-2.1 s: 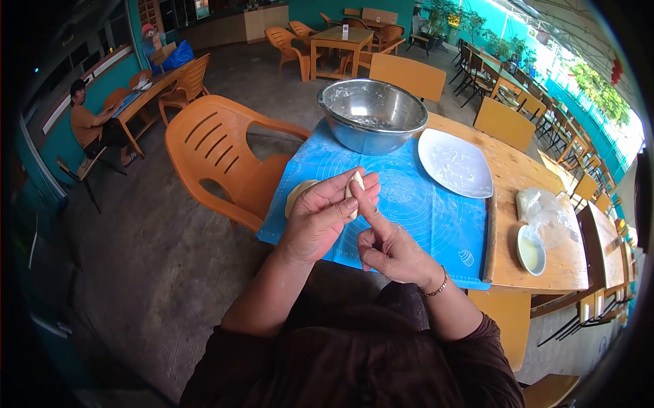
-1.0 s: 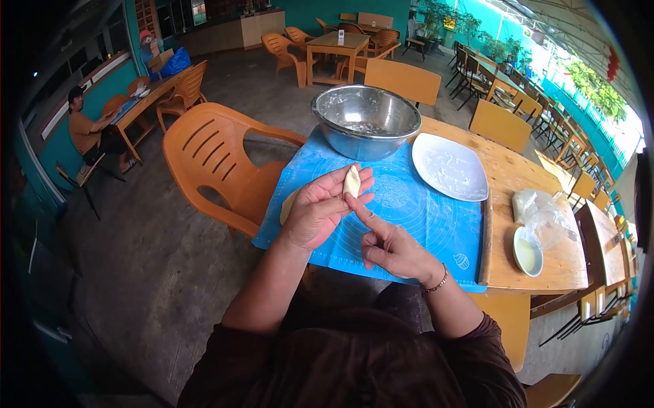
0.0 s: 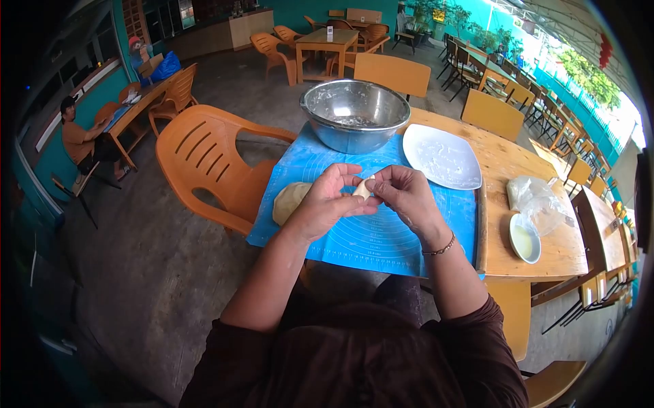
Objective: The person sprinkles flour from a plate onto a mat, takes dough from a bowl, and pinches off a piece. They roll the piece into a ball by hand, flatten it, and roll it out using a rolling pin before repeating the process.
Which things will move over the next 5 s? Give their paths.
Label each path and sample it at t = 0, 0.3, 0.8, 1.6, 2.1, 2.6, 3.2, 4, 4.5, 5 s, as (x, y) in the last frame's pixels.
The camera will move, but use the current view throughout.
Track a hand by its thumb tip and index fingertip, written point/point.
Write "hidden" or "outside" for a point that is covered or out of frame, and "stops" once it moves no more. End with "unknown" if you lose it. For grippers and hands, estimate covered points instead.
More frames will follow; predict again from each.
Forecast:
small flat dough piece: (363, 190) (375, 207) (374, 209) (367, 210) (375, 206) (373, 208) stops
wooden rolling pin: (481, 228) (481, 228) (483, 227) (418, 228) (421, 212) (428, 198) (403, 219) (401, 237) (406, 223) (407, 228)
left hand: (363, 192)/(363, 169) (373, 212)/(366, 199) (372, 217)/(373, 201) (372, 225)/(374, 208) (372, 226)/(374, 211) (366, 213)/(362, 202) (363, 193)/(366, 181) (360, 244)/(358, 223) (389, 202)/(376, 195) (371, 240)/(377, 224)
right hand: (372, 178)/(368, 184) (384, 211)/(391, 205) (484, 223)/(487, 217) (427, 242)/(417, 219) (430, 214)/(428, 202) (421, 198)/(418, 185) (392, 222)/(383, 201) (390, 255)/(382, 227) (394, 217)/(392, 201) (394, 230)/(393, 211)

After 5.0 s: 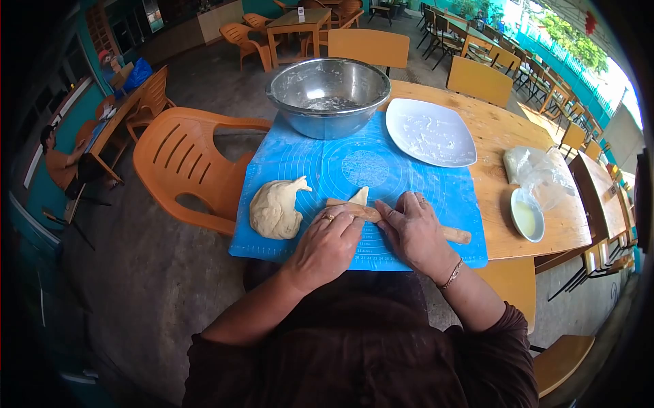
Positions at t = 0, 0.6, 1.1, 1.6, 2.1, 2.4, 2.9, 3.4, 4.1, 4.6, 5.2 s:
small flat dough piece: (359, 199) (355, 209) (360, 198) (234, 179) (124, 257) (91, 285) (99, 280) (231, 149) hidden hidden hidden
large dough lump: (277, 209) (277, 209) (277, 209) (277, 209) (277, 209) (277, 209) (277, 209) (277, 209) (284, 210) (266, 194) (354, 187)
wooden rolling pin: (399, 219) (403, 201) (420, 193) (416, 196) (417, 194) (417, 194) (417, 194) (421, 193) (418, 184) (428, 183) (453, 179)
left hand: (360, 236)/(364, 219) (352, 219)/(347, 207) (362, 201)/(348, 195) (218, 185)/(227, 169) (115, 279)/(118, 255) (86, 312)/(86, 284) (87, 302)/(93, 278) (229, 153)/(237, 135) (304, 241)/(297, 179) (282, 219)/(275, 165) (362, 219)/(355, 133)
right hand: (385, 222)/(382, 202) (382, 189)/(391, 184) (397, 177)/(404, 176) (385, 184)/(387, 177) (372, 204)/(372, 202) (371, 205)/(372, 201) (373, 207)/(374, 202) (419, 197)/(420, 178) (406, 193)/(406, 169) (340, 179)/(340, 147) (350, 178)/(344, 171)

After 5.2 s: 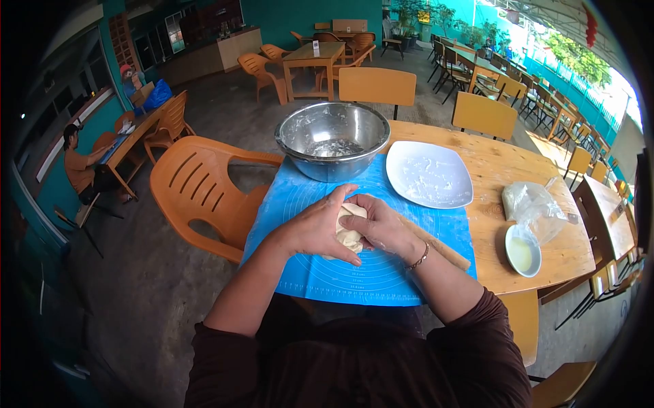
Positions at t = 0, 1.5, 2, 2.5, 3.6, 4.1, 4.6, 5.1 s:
large dough lump: (347, 230) (304, 253) (280, 250) (256, 239) (288, 247) stops
thick dough piece: hidden (359, 224) (369, 216) (362, 207) (360, 206) (357, 206) (353, 207) (350, 207)
left hand: (354, 258)/(351, 180) (326, 249)/(322, 243) (297, 236)/(304, 238) (256, 211)/(261, 214) (347, 170)/(379, 178) (338, 150)/(372, 155) (349, 166)/(381, 161) (325, 164)/(367, 170)
right hand: (345, 221)/(341, 214) (347, 227)/(351, 227) (363, 214)/(362, 206) (373, 203)/(354, 189) (354, 212)/(358, 187) (347, 217)/(338, 183) (343, 220)/(340, 179) (336, 224)/(326, 200)

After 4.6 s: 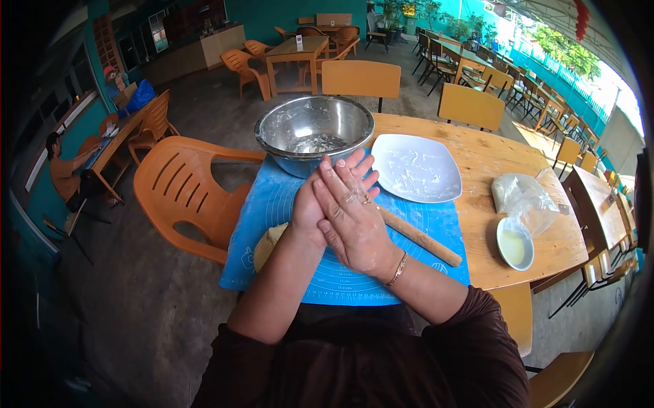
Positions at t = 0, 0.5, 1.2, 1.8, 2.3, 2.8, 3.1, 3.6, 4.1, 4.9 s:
thick dough piece: (337, 205) (333, 206) (362, 208) (371, 202) (378, 198) (361, 194) (348, 207) (345, 212) (341, 200) (354, 209)
left hand: (331, 162)/(365, 156) (306, 161)/(351, 166) (343, 176)/(368, 179) (348, 183)/(374, 170) (382, 206)/(390, 183) (359, 190)/(350, 173) (336, 173)/(366, 181) (330, 174)/(357, 192) (352, 179)/(354, 177) (351, 192)/(365, 197)
right hand: (326, 220)/(321, 177) (319, 225)/(306, 200) (367, 172)/(355, 160) (369, 180)/(370, 162) (398, 154)/(391, 147) (357, 180)/(351, 185) (345, 192)/(348, 183) (344, 200)/(346, 192) (368, 178)/(359, 181) (365, 175)/(339, 173)

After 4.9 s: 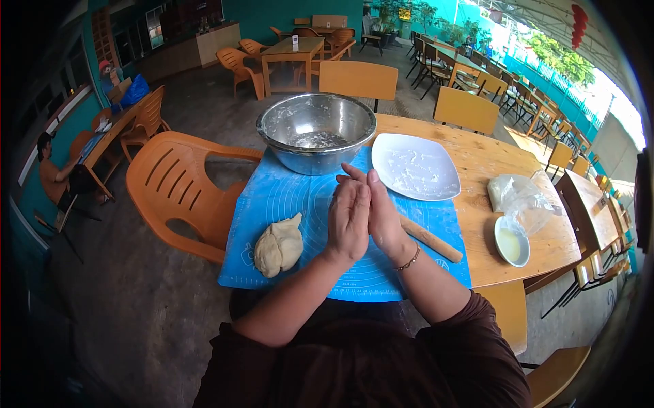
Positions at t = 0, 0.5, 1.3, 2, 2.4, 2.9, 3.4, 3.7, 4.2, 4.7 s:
thick dough piece: (361, 204) (369, 209) (343, 183) (362, 248) (349, 222) (345, 201) hidden hidden hidden hidden
left hand: (360, 186)/(372, 192) (355, 181)/(376, 164) (309, 169)/(350, 162) (336, 184)/(357, 185) (309, 169)/(345, 179) (323, 163)/(351, 167) (319, 170)/(355, 166) (343, 171)/(386, 167) (345, 171)/(384, 169) (348, 169)/(379, 165)
right hand: (373, 170)/(344, 168) (382, 182)/(382, 154) (344, 190)/(349, 177) (359, 179)/(348, 182) (366, 172)/(358, 176) (347, 190)/(342, 183) (343, 191)/(359, 157) (365, 183)/(384, 153) (357, 189)/(383, 154) (363, 189)/(383, 156)

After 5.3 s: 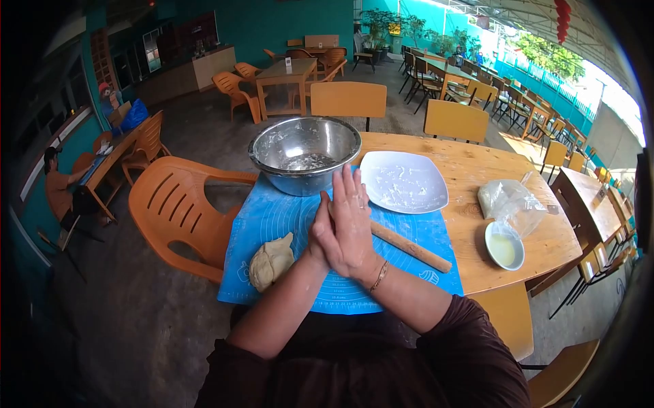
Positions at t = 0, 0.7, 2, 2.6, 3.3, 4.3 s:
thick dough piece: hidden (326, 211) (328, 220) (339, 223) hidden (351, 192)
left hand: (323, 193)/(353, 186) (323, 193)/(334, 197) (322, 195)/(334, 191) (325, 188)/(348, 193) (330, 188)/(352, 184) (294, 189)/(322, 188)
right hand: (316, 228)/(338, 176) (336, 235)/(329, 204) (366, 173)/(352, 187) (376, 177)/(357, 168) (334, 215)/(342, 171) (350, 198)/(355, 175)

